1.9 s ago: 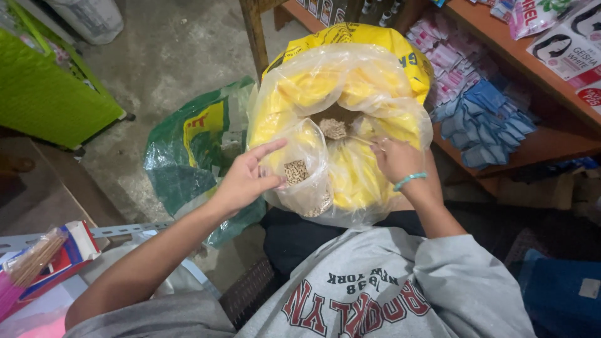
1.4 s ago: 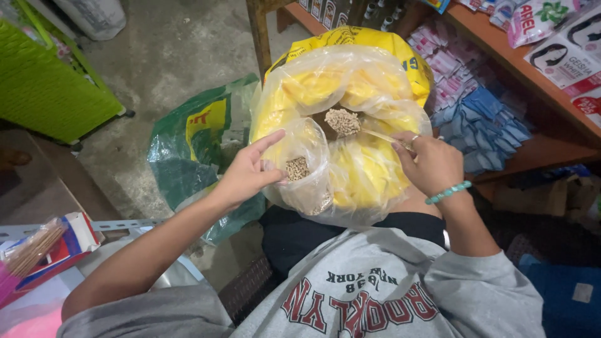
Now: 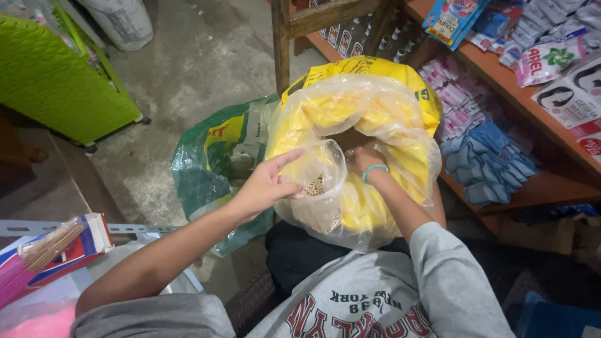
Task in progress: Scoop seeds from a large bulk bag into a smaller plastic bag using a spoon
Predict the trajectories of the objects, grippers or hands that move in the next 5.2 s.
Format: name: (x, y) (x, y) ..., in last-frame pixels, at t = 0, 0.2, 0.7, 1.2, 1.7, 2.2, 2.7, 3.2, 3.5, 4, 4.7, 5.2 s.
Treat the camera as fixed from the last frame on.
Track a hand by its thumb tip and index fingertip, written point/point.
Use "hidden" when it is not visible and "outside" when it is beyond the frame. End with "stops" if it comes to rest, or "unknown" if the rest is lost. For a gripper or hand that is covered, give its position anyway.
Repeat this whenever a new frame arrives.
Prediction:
gold metal spoon: hidden (347, 152) (359, 151) (378, 158) (375, 165) (374, 163) (350, 153) (316, 162) (312, 159) (325, 125) (362, 141) (367, 148)
small clear plastic bag of seeds: (316, 186) (317, 185) (320, 183) (321, 186) (320, 190) (320, 192) (315, 194) (313, 197) (312, 195) (316, 191) (318, 189) (320, 198)
left hand: (300, 188)/(301, 148) (301, 191)/(304, 150) (302, 192)/(304, 151) (305, 193)/(302, 150) (305, 195)/(301, 152) (302, 196)/(301, 152) (296, 185)/(288, 151) (295, 185)/(290, 149) (299, 185)/(294, 151) (296, 193)/(297, 156) (303, 206)/(312, 171) (321, 215)/(324, 167)
right hand: (348, 163)/(350, 159) (350, 158)/(344, 154) (377, 163)/(379, 164) (397, 173)/(411, 182) (412, 182)/(412, 182) (407, 175)/(412, 178) (385, 192)/(386, 173) (325, 203)/(320, 192) (332, 187)/(336, 194) (341, 150)/(340, 159) (378, 152)/(374, 148) (349, 157)/(347, 160)

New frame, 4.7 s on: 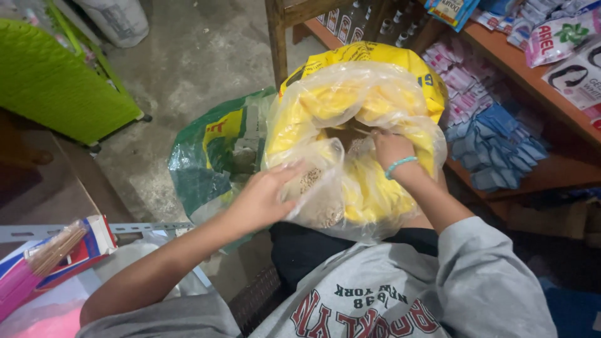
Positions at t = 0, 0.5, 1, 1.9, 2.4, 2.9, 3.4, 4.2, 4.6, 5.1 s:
gold metal spoon: (362, 132) (367, 139) (373, 147) (365, 183) (358, 177) (393, 152) (386, 151) (375, 150) (396, 148) (388, 147)
small clear plastic bag of seeds: (316, 185) (318, 195) (320, 193) (325, 190) (333, 188) (326, 194) (325, 196) (327, 189) stops
left hand: (301, 203)/(309, 166) (319, 212)/(320, 163) (303, 200)/(314, 155) (311, 196)/(316, 153) (312, 203)/(327, 158) (308, 224)/(327, 177) (310, 229)/(331, 180) (307, 212)/(320, 166) (307, 206)/(315, 158) (302, 202)/(309, 153)
right hand: (379, 143)/(374, 139) (349, 149)/(348, 152) (386, 152)/(389, 155) (393, 189)/(403, 189) (389, 184)/(383, 183) (410, 153)/(418, 158) (351, 142)/(355, 142) (390, 161)/(390, 160) (416, 163)/(422, 164) (409, 160)/(408, 152)

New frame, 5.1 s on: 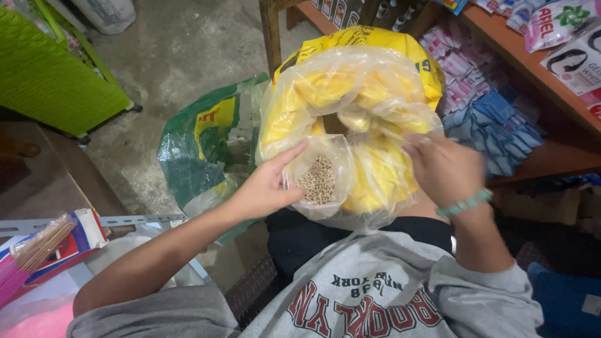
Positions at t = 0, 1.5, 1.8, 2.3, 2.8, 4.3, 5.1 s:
gold metal spoon: (385, 132) (362, 124) (372, 126) (371, 135) (390, 140) (363, 131) (379, 138)
right hand: (406, 146)/(405, 138) (375, 135)/(375, 139) (390, 139)/(388, 142) (395, 146)/(390, 146) (421, 160)/(416, 149) (378, 140)/(370, 133) (405, 155)/(394, 142)

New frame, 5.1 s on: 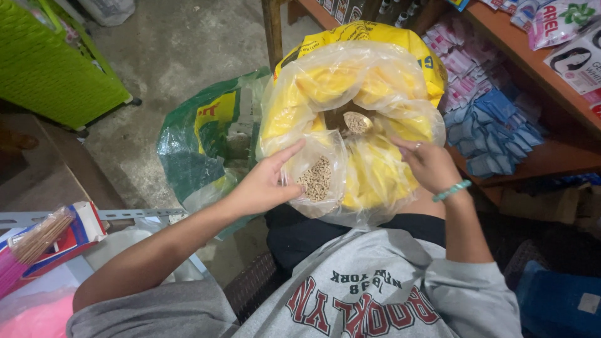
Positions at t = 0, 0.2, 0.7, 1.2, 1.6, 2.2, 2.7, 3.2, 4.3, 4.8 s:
gold metal spoon: (379, 134) (388, 137) (388, 122) (360, 133) (360, 129) (382, 137) (389, 135) (376, 116) (376, 132) (379, 138)
right hand: (405, 152)/(394, 139) (415, 155)/(405, 141) (411, 142)/(407, 137) (369, 142)/(368, 142) (376, 141)/(369, 135) (410, 154)/(404, 146) (413, 151)/(410, 143) (390, 130)/(390, 127) (398, 149)/(388, 137) (412, 156)/(400, 143)

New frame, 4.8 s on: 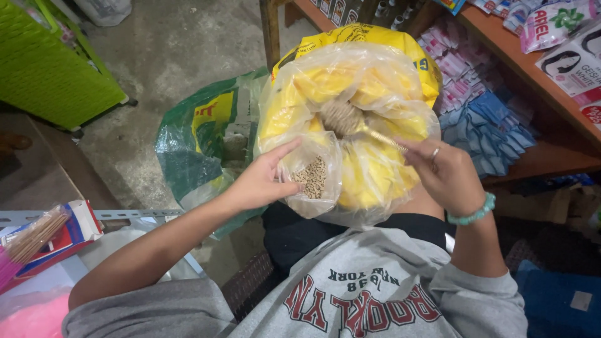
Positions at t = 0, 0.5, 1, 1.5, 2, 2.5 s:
gold metal spoon: (375, 135) (372, 126) (353, 134) (352, 127) (373, 134) (375, 134)
right hand: (407, 153)/(395, 139) (385, 132)/(384, 129) (354, 138)/(351, 137) (364, 139)/(357, 133) (397, 151)/(390, 140) (408, 154)/(397, 144)

